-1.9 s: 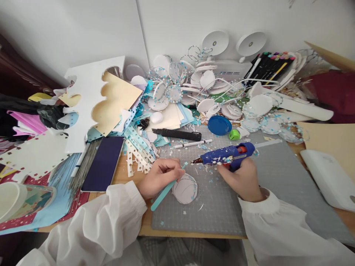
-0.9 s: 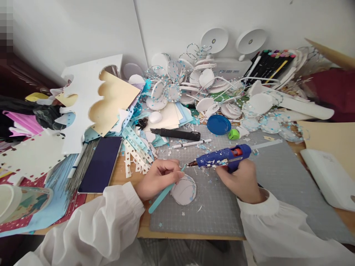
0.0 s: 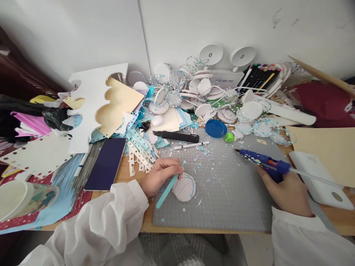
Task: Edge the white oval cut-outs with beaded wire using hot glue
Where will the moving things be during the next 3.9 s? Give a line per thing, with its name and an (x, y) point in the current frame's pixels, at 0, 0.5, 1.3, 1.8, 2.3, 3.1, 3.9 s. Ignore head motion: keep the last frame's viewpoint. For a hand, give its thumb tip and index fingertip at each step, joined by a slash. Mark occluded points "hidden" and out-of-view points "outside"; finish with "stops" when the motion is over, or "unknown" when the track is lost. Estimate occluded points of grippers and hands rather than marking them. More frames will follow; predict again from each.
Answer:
teal tweezers: (168, 190) (169, 191) (225, 161) (224, 149) (224, 149) (216, 156) (216, 158)
left hand: (184, 168)/(179, 182) (184, 168)/(180, 182) (183, 163)/(188, 169) (186, 186)/(183, 174) (191, 176)/(190, 173) (192, 179)/(190, 167) (191, 175)/(190, 166)
right hand: (256, 168)/(271, 171) (243, 192)/(242, 181) (206, 158)/(208, 159) (213, 150)/(216, 151) (215, 152)/(217, 152) (206, 162)/(207, 161) (206, 163)/(206, 163)

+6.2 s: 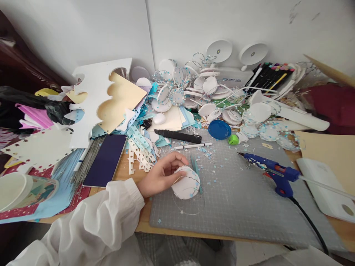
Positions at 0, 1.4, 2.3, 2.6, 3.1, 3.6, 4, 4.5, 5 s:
teal tweezers: (196, 171) (196, 171) hidden hidden (198, 160) (230, 140) (217, 148) (219, 150) (224, 148)
white oval cut-out with beaded wire: (186, 183) (182, 185) (184, 178) (182, 182) (179, 182) (185, 189) (190, 193) stops
left hand: (190, 173)/(188, 166) (189, 166)/(191, 170) (188, 169)/(189, 165) (186, 168)/(191, 166) (183, 167)/(187, 165) (190, 178)/(198, 176) (187, 173)/(197, 169) (178, 157)/(186, 156) (183, 162)/(185, 159)

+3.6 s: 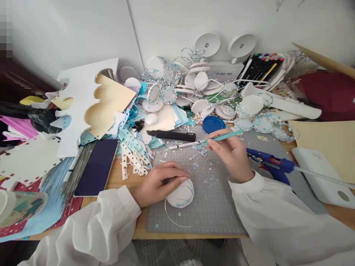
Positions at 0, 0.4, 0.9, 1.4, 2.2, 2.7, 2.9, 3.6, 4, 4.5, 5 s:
teal tweezers: (221, 137) (210, 147) (212, 149) (215, 147) (202, 155) (202, 154) (202, 154) (205, 154) (209, 157) (211, 148) (210, 145)
left hand: (185, 179)/(193, 177) (181, 174)/(192, 170) (171, 160)/(180, 157) (176, 163)/(179, 160) (180, 172)/(182, 169) (179, 171)/(183, 168) (178, 171)/(183, 168) (178, 168)/(179, 171) (177, 167)/(178, 168) (175, 166)/(176, 167) (176, 164)/(173, 168)
right hand: (210, 140)/(212, 139) (202, 151)/(204, 151) (203, 152)/(204, 153) (205, 151)/(211, 151) (197, 157)/(202, 157) (198, 155)/(203, 156) (198, 155)/(203, 156) (199, 156)/(204, 157) (199, 162)/(205, 162) (204, 150)/(208, 152) (204, 147)/(208, 149)

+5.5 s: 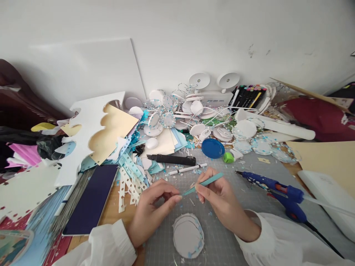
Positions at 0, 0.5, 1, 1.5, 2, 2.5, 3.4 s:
teal tweezers: (204, 183) (204, 183) (204, 182) (205, 182) (205, 181) (208, 184) (209, 188)
left hand: (180, 197)/(180, 198) (176, 195)/(177, 201) (176, 192)/(174, 201) (174, 190)/(174, 199) (175, 191)/(174, 198) (177, 191)/(173, 202) (182, 197)/(177, 205)

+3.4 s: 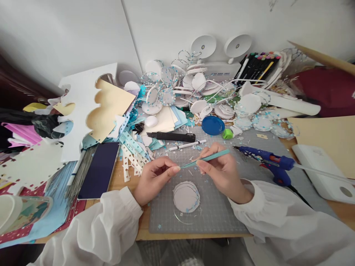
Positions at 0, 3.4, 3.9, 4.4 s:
teal tweezers: (206, 159) (165, 211) (161, 188) (164, 195)
left hand: (181, 167)/(176, 175) (177, 181)/(170, 200) (177, 168)/(169, 183) (179, 173)/(171, 187)

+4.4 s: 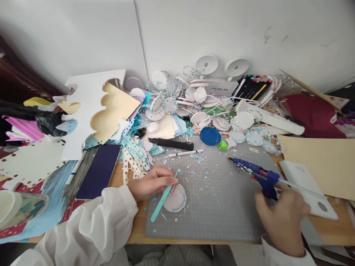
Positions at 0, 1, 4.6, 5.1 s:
blue hot glue gun: (258, 173) (214, 164) (255, 169) (255, 169)
right hand: (259, 191)/(268, 184) (209, 171)/(215, 180) unknown

